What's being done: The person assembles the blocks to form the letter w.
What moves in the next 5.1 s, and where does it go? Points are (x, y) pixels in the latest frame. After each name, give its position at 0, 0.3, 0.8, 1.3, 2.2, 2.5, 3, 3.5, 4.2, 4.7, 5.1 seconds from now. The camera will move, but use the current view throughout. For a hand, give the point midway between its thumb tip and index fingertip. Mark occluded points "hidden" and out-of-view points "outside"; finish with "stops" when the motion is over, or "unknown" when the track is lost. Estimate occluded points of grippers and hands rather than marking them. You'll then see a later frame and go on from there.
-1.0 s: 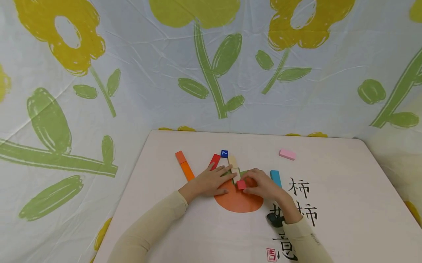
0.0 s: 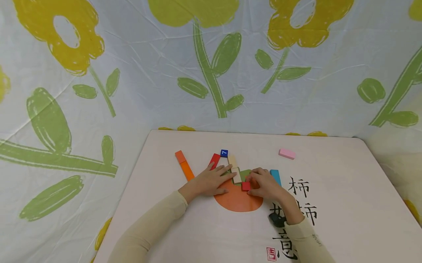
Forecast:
light blue rectangular block: (276, 178) (276, 178) (276, 178) (276, 178) (276, 178) (276, 178) (276, 178) (276, 178) (275, 181) (263, 171) (258, 172)
right hand: (248, 189) (248, 189) (248, 189) (248, 189) (252, 186) (266, 181) (281, 180) (279, 182) (279, 182) (268, 174) (262, 173)

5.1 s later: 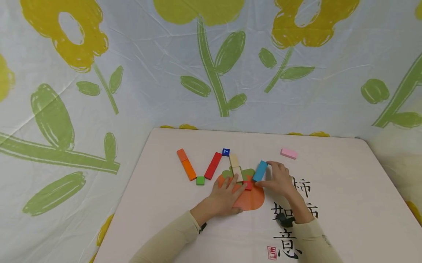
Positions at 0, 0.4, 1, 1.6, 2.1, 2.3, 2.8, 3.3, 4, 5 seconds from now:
right hand: (264, 173) (262, 175) (262, 176) (262, 176) (262, 176) (265, 175) (293, 161) (297, 154) (290, 161) (287, 156)

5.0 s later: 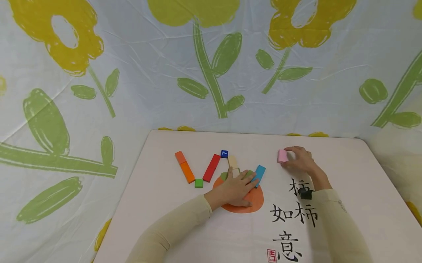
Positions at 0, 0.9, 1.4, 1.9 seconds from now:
pink rectangular block: (282, 156) (267, 159) stops
right hand: (286, 157) (270, 160) stops

